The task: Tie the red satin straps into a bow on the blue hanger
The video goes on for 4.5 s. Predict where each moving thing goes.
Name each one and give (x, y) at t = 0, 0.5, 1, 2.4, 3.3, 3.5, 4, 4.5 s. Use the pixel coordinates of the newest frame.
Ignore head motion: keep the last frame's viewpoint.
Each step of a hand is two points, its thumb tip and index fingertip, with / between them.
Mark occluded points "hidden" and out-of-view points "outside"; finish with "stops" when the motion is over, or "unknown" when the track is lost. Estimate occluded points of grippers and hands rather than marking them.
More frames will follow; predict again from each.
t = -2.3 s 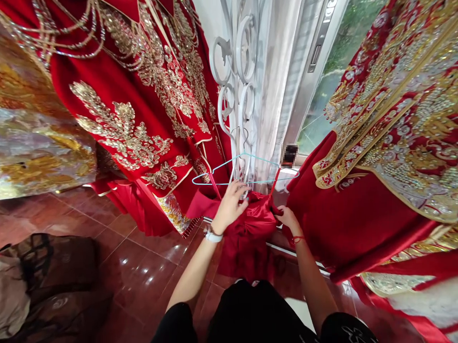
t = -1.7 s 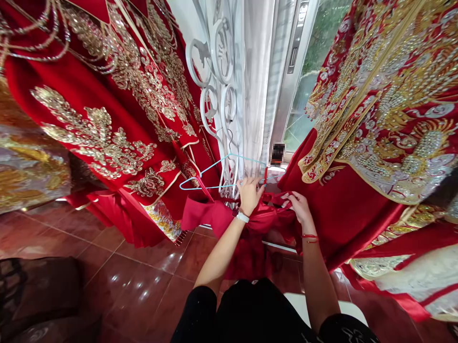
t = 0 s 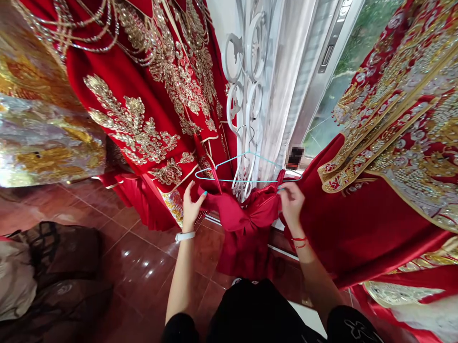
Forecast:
red satin dress: (245, 226) (242, 228) (242, 227) (246, 225) (261, 218) (262, 220) (263, 223) (255, 223)
left hand: (206, 194)/(196, 182) (206, 197)/(203, 190) (203, 195)/(201, 191) (224, 180)/(220, 173) (283, 183)/(281, 178) (283, 181)/(281, 179) (286, 181)/(284, 180) (285, 181)/(280, 185)
right hand: (279, 191)/(276, 189) (230, 179)/(227, 181) (215, 190)/(217, 185) (261, 192)/(257, 190) (300, 190)/(298, 194) (310, 183)/(310, 182) (294, 169)/(295, 168) (297, 166)/(292, 168)

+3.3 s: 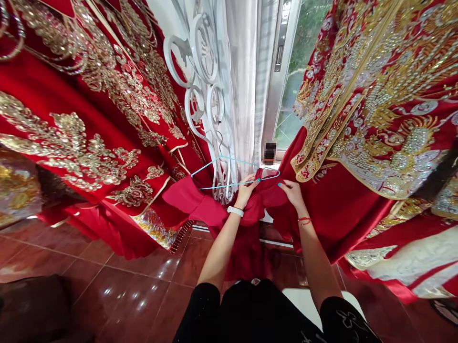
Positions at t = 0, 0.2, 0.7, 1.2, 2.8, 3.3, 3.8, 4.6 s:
red satin dress: (248, 219) (249, 220) (250, 223) (242, 226) (234, 225) (234, 225) (234, 225) (232, 232)
light blue wire hanger: (230, 172) (231, 174) (231, 173) (229, 170) (217, 176) stops
right hand: (278, 185)/(277, 188) (286, 176)/(286, 175) (268, 166)/(270, 165) (270, 163)/(267, 165) (267, 224)/(267, 211) unknown

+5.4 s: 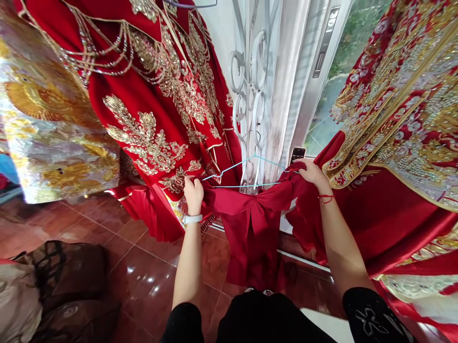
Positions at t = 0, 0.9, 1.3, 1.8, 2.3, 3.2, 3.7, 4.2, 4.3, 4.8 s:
red satin dress: (253, 227) (255, 231) (256, 240) (257, 245) (258, 243) (257, 247) (254, 248) (251, 244) stops
light blue wire hanger: (252, 172) (252, 172) (252, 172) (252, 172) (252, 172) (252, 172) (252, 172) (252, 172) (252, 172) (264, 173)
left hand: (195, 181)/(196, 176) (200, 194)/(204, 189) (211, 205)/(210, 201) (224, 218)/(224, 212) (226, 216)/(223, 214) (221, 220)/(217, 215) (220, 223)/(224, 228) (216, 208)/(212, 201) (216, 205)/(211, 199) (212, 199)/(207, 193)
right hand: (300, 169)/(292, 161) (310, 175)/(302, 177) (299, 188)/(295, 190) (293, 194)/(285, 195) (292, 197)/(286, 201) (295, 202)/(295, 204) (281, 205)/(281, 206) (263, 190)/(263, 181) (264, 188)/(265, 179) (274, 184)/(275, 185)

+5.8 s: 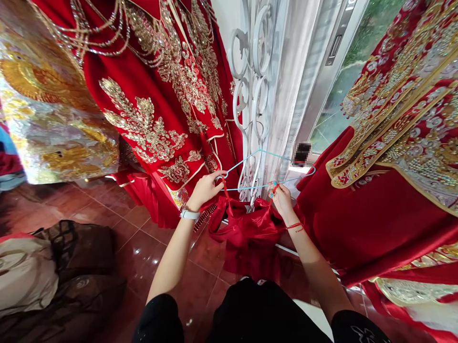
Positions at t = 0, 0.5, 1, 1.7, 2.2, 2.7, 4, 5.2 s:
red satin dress: (249, 236) (250, 235) (248, 236) (255, 234) (260, 232) (259, 228) (251, 238) (248, 242)
left hand: (222, 184)/(226, 183) (231, 181)/(226, 181) (227, 177)/(227, 180) (228, 179)/(227, 183) (225, 179)/(224, 182) (223, 180)/(221, 184) (209, 264)/(221, 261) (209, 248)/(218, 242)
right hand: (272, 184)/(273, 186) (273, 182)/(273, 185) (269, 183)/(270, 186) (302, 182)/(303, 181) (321, 171)/(319, 169) (300, 167)/(300, 167) (265, 190)/(261, 192) unknown

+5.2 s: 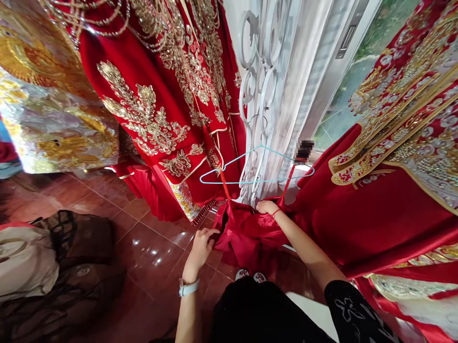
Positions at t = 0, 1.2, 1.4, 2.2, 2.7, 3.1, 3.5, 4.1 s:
red satin dress: (248, 236) (252, 234) (250, 234) (254, 225) (256, 218) (254, 221) (263, 223) (269, 221)
left hand: (210, 241)/(219, 236) (216, 218)/(217, 209) (213, 213)/(213, 206) (232, 180)/(232, 174) (224, 192)/(219, 183) (232, 195)/(233, 189) (285, 188)/(285, 175) (296, 183)/(288, 181)

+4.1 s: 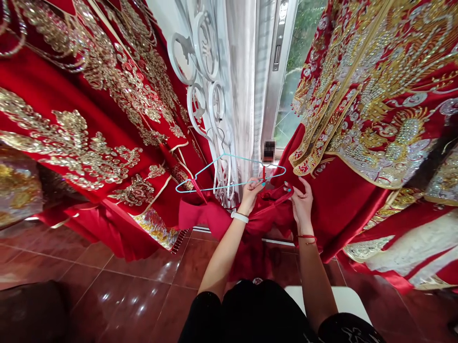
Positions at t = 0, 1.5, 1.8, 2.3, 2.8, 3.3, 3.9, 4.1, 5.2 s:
red satin dress: (249, 227) (235, 226) (234, 230) (233, 228) (234, 223) (235, 226) (248, 216) stops
left hand: (264, 184)/(258, 183) (183, 202)/(175, 191) (190, 204)/(188, 198) (180, 203)/(177, 204) (203, 188)/(199, 182) (201, 189)/(196, 179) (260, 175)/(258, 164) (258, 175)/(258, 167) (274, 169)/(277, 167)
right hand: (288, 189)/(298, 179) (229, 186)/(223, 182) (196, 197)/(195, 185) (198, 197)/(199, 195) (205, 194)/(203, 198) (249, 176)/(246, 172) (283, 173)/(282, 174) (288, 170)/(287, 170) (279, 172)/(279, 172)

